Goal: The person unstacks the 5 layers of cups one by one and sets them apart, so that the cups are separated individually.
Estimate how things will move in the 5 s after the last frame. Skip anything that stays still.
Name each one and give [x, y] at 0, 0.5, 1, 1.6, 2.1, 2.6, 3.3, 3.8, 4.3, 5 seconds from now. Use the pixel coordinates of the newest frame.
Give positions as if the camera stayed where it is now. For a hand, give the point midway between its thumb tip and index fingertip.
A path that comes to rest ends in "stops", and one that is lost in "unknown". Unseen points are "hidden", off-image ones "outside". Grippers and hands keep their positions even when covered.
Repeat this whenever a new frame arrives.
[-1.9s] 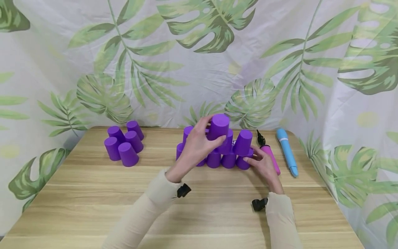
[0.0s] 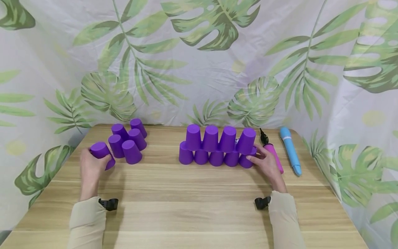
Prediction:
purple plastic cup: [193, 137] [193, 137] [193, 137] [193, 137] [193, 137] [193, 137] [194, 137] [188, 137] [170, 138] [120, 156]
left hand: [95, 153] [98, 155] [99, 156] [87, 138] [155, 134] [185, 126] [186, 131] [181, 133] [163, 133] [113, 152]

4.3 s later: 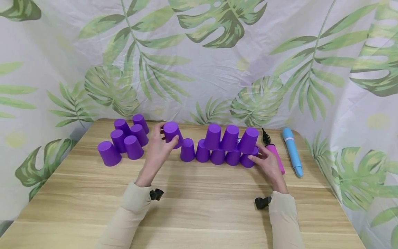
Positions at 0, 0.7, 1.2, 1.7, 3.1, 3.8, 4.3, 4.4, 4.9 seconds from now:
purple plastic cup: [173, 135] [122, 151] [119, 160] [118, 162] [120, 159] stops
purple plastic cup: [213, 136] [213, 136] [213, 136] [213, 136] [213, 136] [213, 136] [213, 136] [213, 136] [200, 136]
left hand: [166, 130] [116, 147] [110, 154] [109, 156] [123, 147] [195, 128] [206, 129] [207, 130] [195, 132]

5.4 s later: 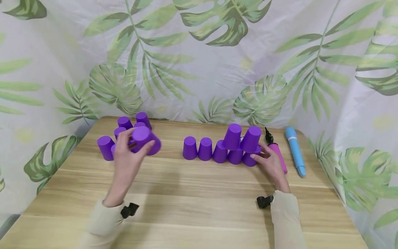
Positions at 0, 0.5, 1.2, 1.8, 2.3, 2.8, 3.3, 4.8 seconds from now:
purple plastic cup: [146, 140] [98, 160] [103, 160] [105, 160] [104, 156] stops
purple plastic cup: [233, 136] [233, 136] [233, 136] [233, 136] [233, 136] [233, 136] [234, 136] [142, 145]
left hand: [140, 136] [90, 153] [95, 154] [94, 154] [126, 127] [217, 125] [229, 129] [135, 140]

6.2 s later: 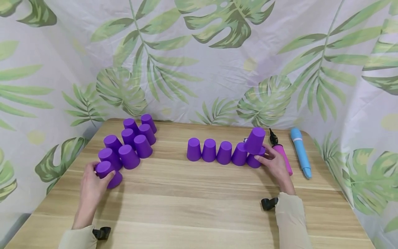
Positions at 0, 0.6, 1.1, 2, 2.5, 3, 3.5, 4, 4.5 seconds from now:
purple plastic cup: [255, 140] [255, 140] [255, 140] [255, 140] [253, 139] [220, 133] [168, 140] [144, 158] [135, 168]
left hand: [100, 167] [123, 161] [206, 149] [247, 133] [246, 134] [213, 130] [160, 137] [136, 153] [125, 161]

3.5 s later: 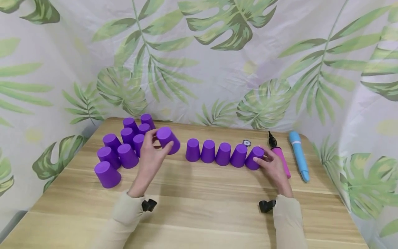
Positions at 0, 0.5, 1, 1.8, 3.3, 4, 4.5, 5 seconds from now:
purple plastic cup: [168, 140] [144, 158] [135, 168] [129, 168] stops
purple plastic cup: [193, 150] [193, 150] [193, 150] [193, 150] [194, 149] [177, 147] [154, 149] [151, 154]
left hand: [160, 137] [135, 153] [125, 161] [122, 160] [189, 143] [171, 140] [149, 142] [145, 146]

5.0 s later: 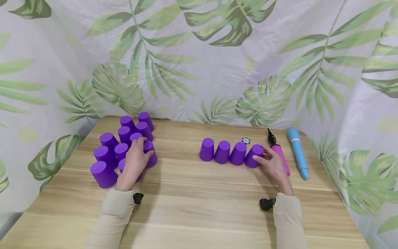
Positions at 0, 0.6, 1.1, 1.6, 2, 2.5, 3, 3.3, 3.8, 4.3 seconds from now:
purple plastic cup: [149, 154] [144, 156] [145, 157] [139, 158] stops
purple plastic cup: [206, 149] [206, 149] [206, 149] [206, 149] [206, 149] [208, 148] [205, 148] [190, 142] [166, 138] [157, 139]
left hand: [142, 145] [137, 147] [138, 147] [187, 147] [204, 142] [203, 142] [198, 141] [183, 136] [158, 131] [149, 133]

